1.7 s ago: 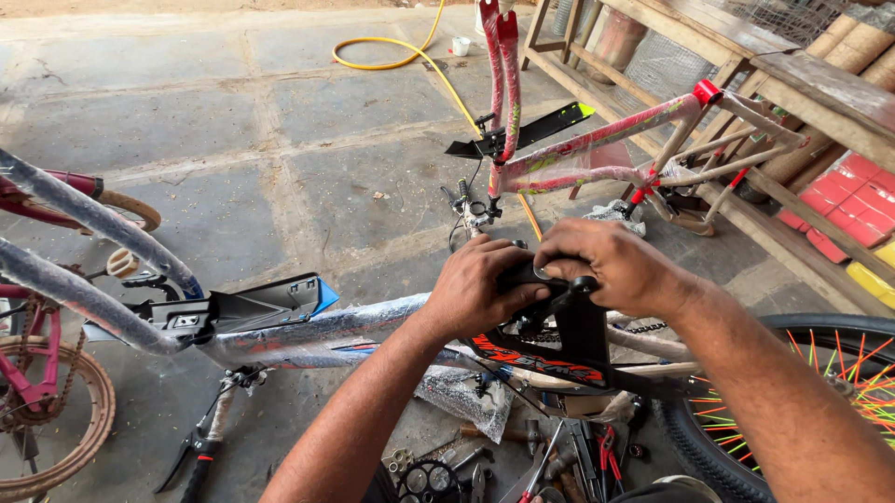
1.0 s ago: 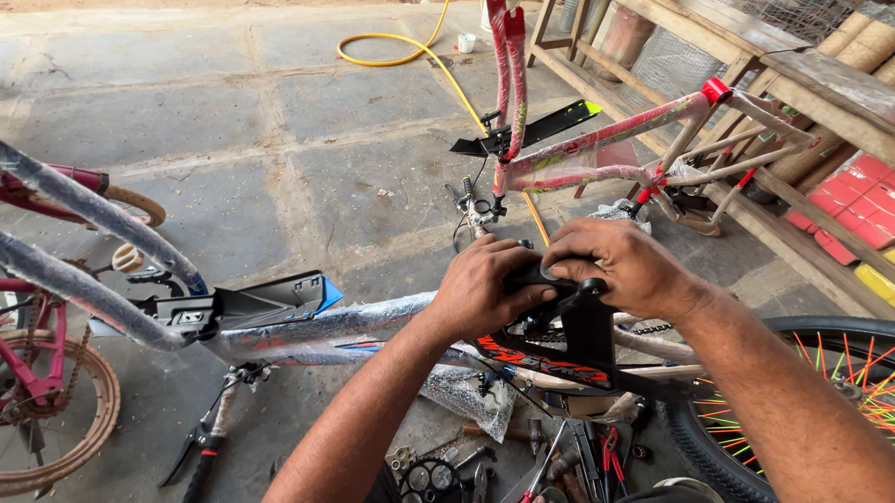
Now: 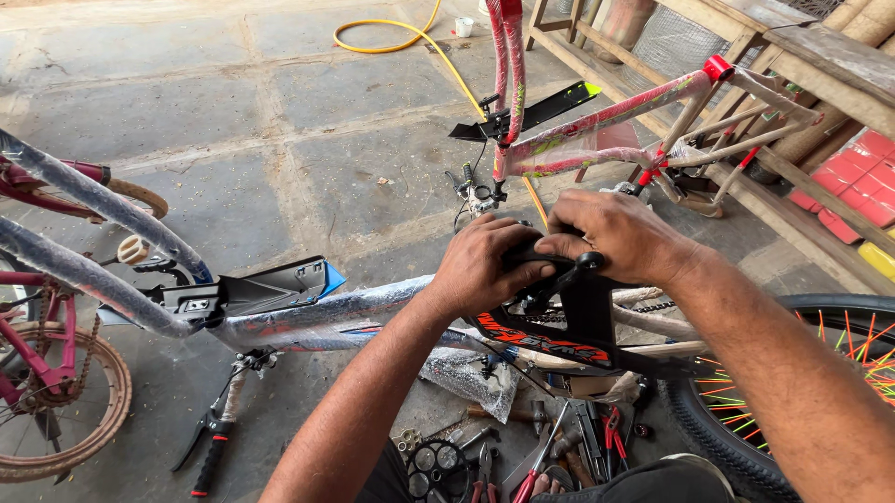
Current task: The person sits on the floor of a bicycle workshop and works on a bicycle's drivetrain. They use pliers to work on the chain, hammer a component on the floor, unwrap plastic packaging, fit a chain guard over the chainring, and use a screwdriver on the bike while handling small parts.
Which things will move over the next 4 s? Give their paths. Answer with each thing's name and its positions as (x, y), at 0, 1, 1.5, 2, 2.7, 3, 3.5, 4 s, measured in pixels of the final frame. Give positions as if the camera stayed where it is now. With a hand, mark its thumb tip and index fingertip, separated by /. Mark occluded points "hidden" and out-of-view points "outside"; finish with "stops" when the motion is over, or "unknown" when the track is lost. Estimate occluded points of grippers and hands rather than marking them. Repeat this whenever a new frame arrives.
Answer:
red-handled screwdriver: (538, 462) (538, 462) (538, 462) (538, 462) (533, 480) (489, 461) (675, 49) (615, 61)
left hand: (548, 276)/(537, 240) (539, 253)/(525, 216) unknown
right hand: (548, 248)/(563, 231) (572, 227)/(581, 223) (679, 323)/(686, 319) outside/(490, 493) outside (486, 484)/(475, 454) (710, 12)/outside outside

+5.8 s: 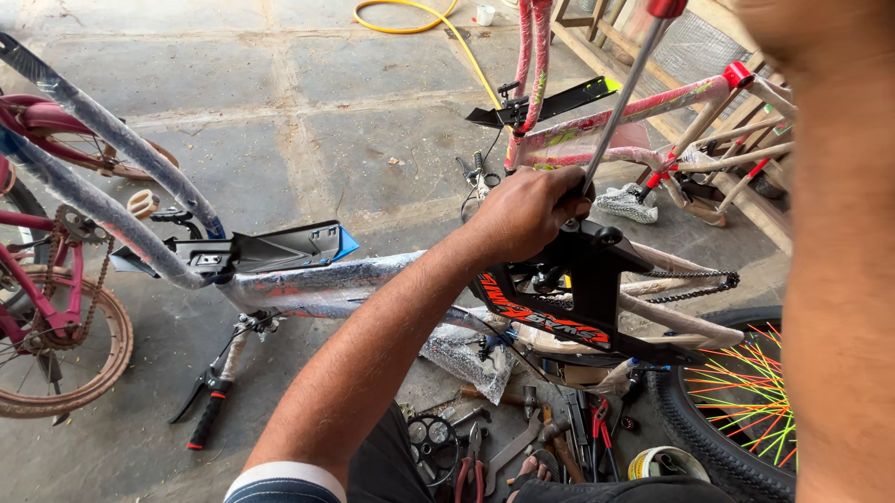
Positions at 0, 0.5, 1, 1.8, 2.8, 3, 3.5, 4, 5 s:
black chain guard with orange lettering: (580, 291) (581, 290) (582, 291) (564, 281) stops
red-handled screwdriver: hidden hidden (645, 63) hidden (532, 464) stops
left hand: (586, 206)/(579, 198) (586, 210)/(579, 203) (583, 211)/(576, 206) (437, 308)/(435, 311) (463, 393)/(507, 409) (489, 409)/(532, 426) (419, 424)/(428, 424) (423, 436)/(430, 436) (417, 437)/(422, 435)

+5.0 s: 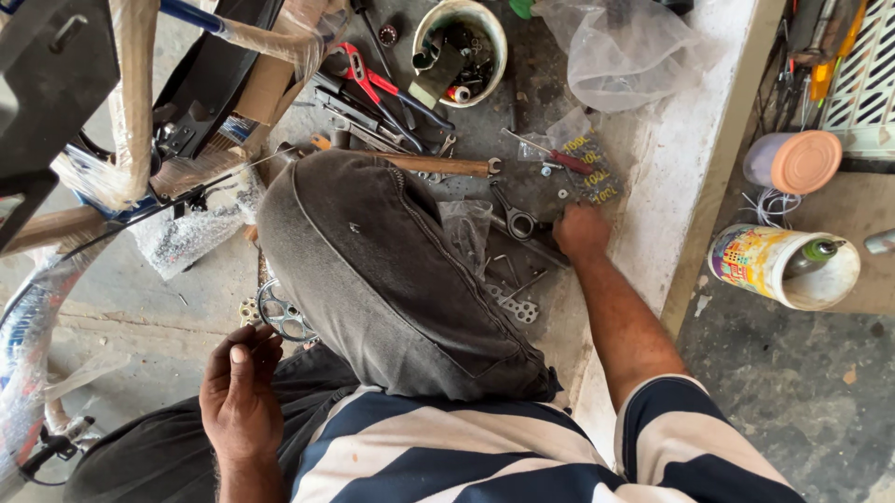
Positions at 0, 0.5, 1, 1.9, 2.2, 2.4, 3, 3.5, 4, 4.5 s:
black chain guard with orange lettering: (35, 112) (35, 112) (35, 112) (35, 112) (35, 112) (35, 112) (35, 112) (35, 112) (35, 112) outside
small metal washer: hidden hidden (576, 204) (435, 204) (270, 241) (282, 214) (263, 198) (267, 179) hidden hidden
left hand: (234, 351)/(246, 330) (240, 348)/(252, 329) (244, 346)/(254, 328) (341, 273)/(348, 249) (306, 234)/(317, 212) (280, 222)/(301, 200) (272, 216)/(257, 189) (265, 200)/(243, 173) (272, 203)/(244, 168) (156, 68)/outside
right hand: (559, 211)/(569, 207) (579, 215)/(581, 204) (570, 198)/(572, 192) (450, 200)/(456, 196) (293, 239)/(273, 241) (294, 225)/(274, 223) (281, 203)/(264, 195) (288, 181)/(280, 171) (286, 173)/(270, 145) outside

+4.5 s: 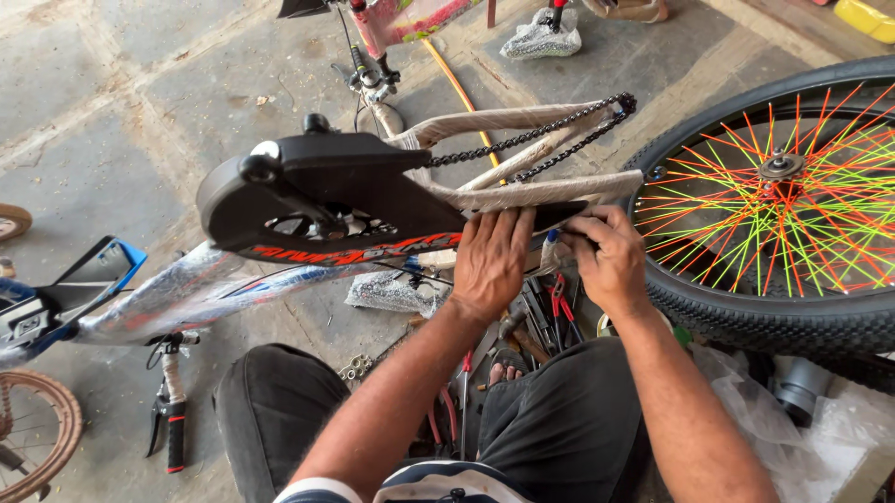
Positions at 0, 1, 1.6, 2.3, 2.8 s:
black chain guard with orange lettering: (375, 203) (375, 206) (371, 203) (342, 210) (350, 214)
left hand: (519, 242)/(527, 201) (527, 247)/(533, 212) (530, 245)/(536, 211) (543, 217)/(546, 205) (536, 218)/(540, 201)
right hand: (572, 235)/(570, 222) (569, 223)/(588, 203) (563, 219)/(586, 180) (549, 219)/(574, 180) (544, 218)/(568, 182)

